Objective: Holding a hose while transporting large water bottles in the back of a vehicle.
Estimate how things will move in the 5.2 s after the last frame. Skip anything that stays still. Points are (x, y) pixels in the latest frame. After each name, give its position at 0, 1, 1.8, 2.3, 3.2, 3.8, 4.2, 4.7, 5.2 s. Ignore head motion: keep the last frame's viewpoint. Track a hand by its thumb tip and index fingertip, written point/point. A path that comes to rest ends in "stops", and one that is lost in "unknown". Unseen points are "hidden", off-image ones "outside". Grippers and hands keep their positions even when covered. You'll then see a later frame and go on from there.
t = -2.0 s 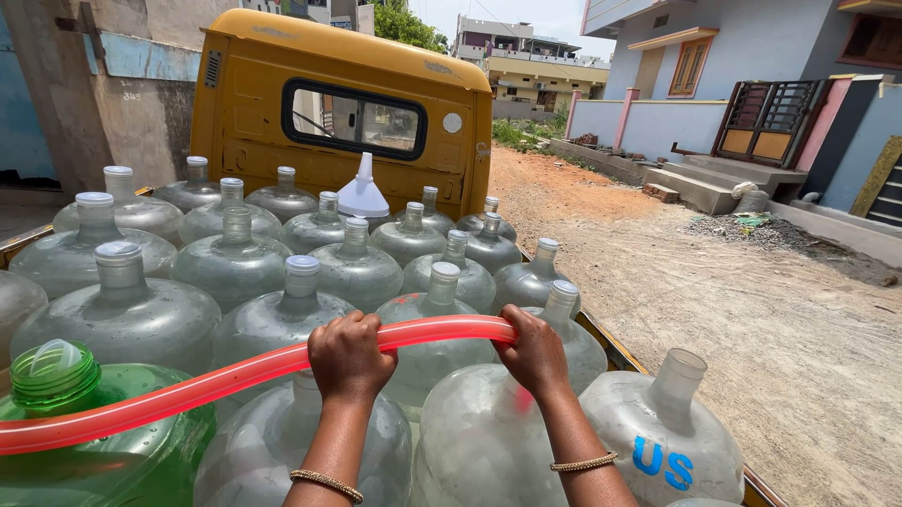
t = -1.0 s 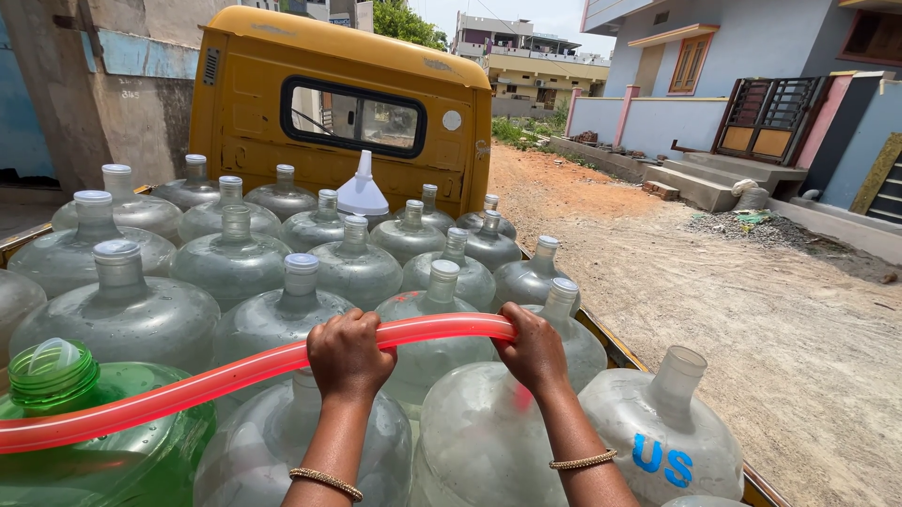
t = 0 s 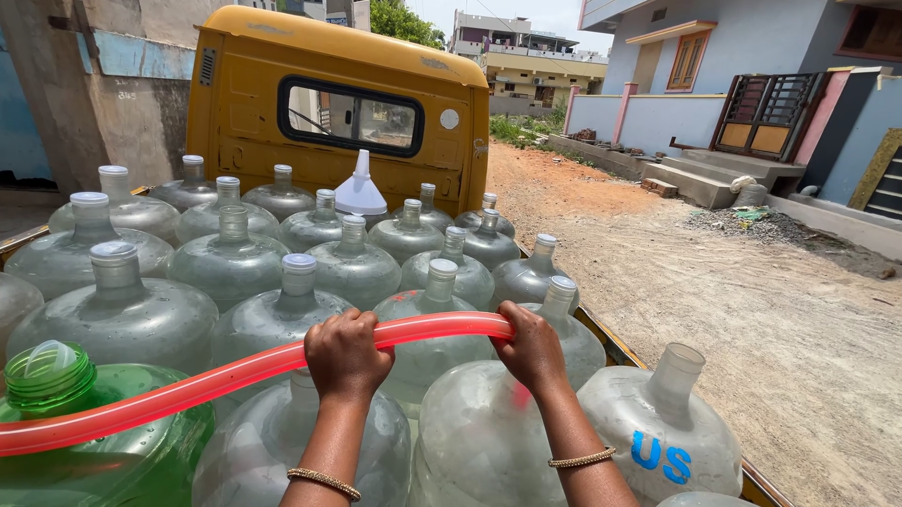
red hose: (275, 361) (275, 362) (275, 362) (274, 363) (273, 364) (264, 368) (383, 283) (479, 300) (494, 324)
left hand: (374, 338)/(370, 336) (374, 338)/(370, 337) (373, 339)/(370, 338) (374, 340)/(370, 337) (373, 342)/(371, 338) (369, 335)/(367, 328) (388, 294)/(375, 280) (589, 289)/(576, 285) (581, 333)/(557, 316)
right hand: (491, 330)/(500, 324) (491, 331)/(501, 325) (492, 330)/(502, 325) (491, 332)/(501, 326) (491, 332)/(501, 325) (485, 325)/(497, 319) (541, 287)/(564, 277) (704, 281)/(719, 274) (650, 325)/(657, 325)

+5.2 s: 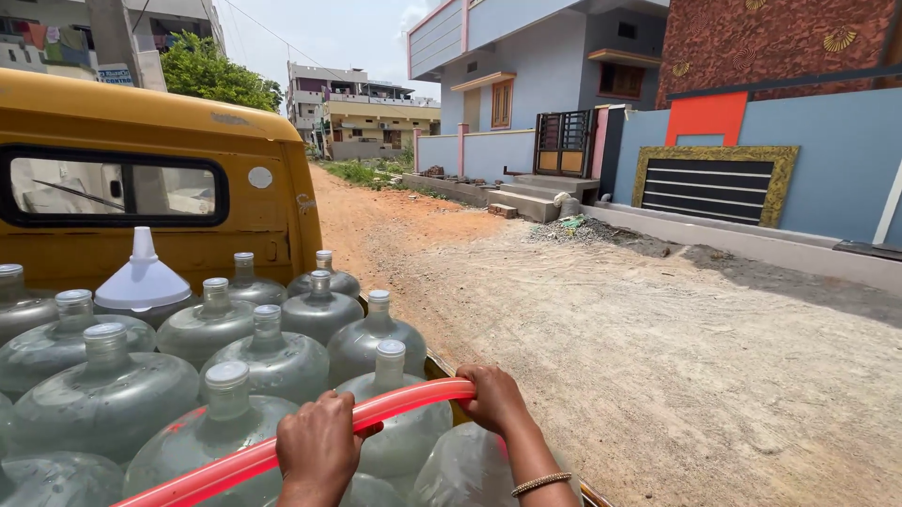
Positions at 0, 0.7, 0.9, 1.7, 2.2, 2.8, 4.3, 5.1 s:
red hose: (265, 456) (254, 473) (250, 462) (236, 472) outside (234, 506) outside outside
left hand: (375, 432)/(345, 419) (339, 440)/(342, 417) (340, 431)/(345, 411) (340, 439)/(342, 433) (330, 499)/(330, 476) (343, 463)/(340, 443) (345, 464)/(342, 449) (348, 463)/(344, 451)
right hand: (454, 392)/(461, 390) (447, 449)/(481, 387) outside unknown

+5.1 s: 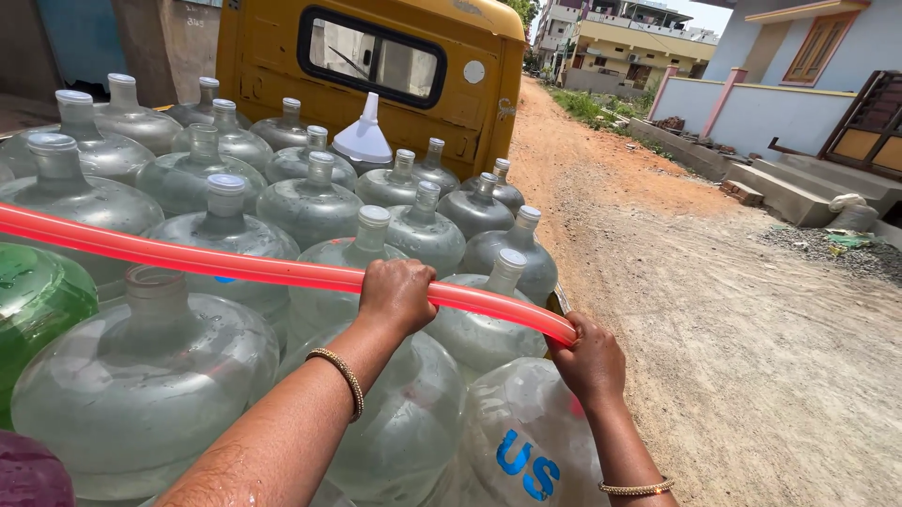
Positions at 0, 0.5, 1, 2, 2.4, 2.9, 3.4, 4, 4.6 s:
red hose: (310, 275) (302, 274) (307, 277) (318, 277) (326, 278) (320, 284) (322, 289) (335, 290) (334, 288)
left hand: (426, 299)/(427, 288) (424, 297)/(428, 286) (423, 300)/(426, 288) (419, 294)/(422, 284) (399, 297)/(405, 286) (399, 306)/(402, 292) (401, 305)/(400, 294) (407, 308)/(405, 299) (411, 309)/(407, 299)
right hand: (545, 330)/(560, 333) (543, 330)/(557, 333) (545, 331)/(556, 331) (544, 326)/(555, 324) (528, 326)/(540, 331) stops

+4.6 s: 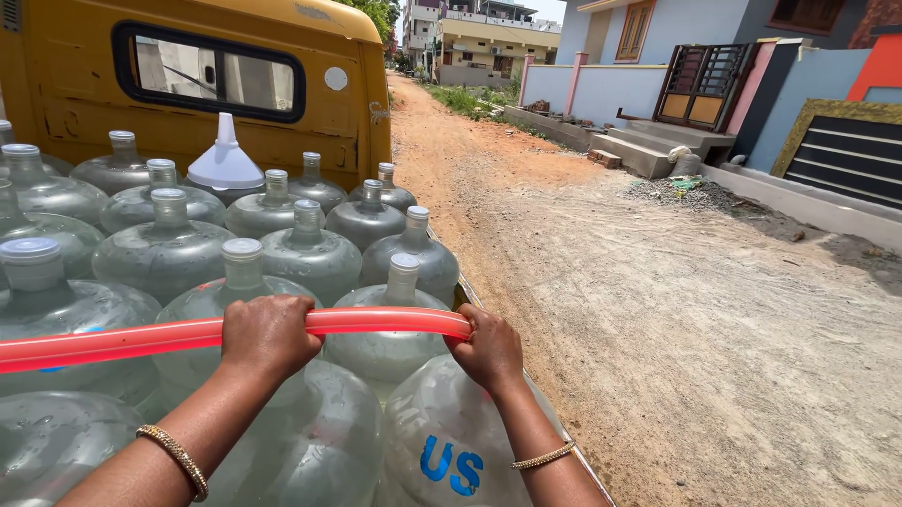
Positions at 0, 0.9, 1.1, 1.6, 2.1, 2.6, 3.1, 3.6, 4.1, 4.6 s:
red hose: (211, 332) (192, 334) (199, 341) (198, 339) (201, 334) (205, 331) (199, 330) (198, 330) (187, 333) (194, 336)
right hand: (447, 332)/(456, 326) (423, 347)/(444, 314) (439, 383)/(451, 344) unknown

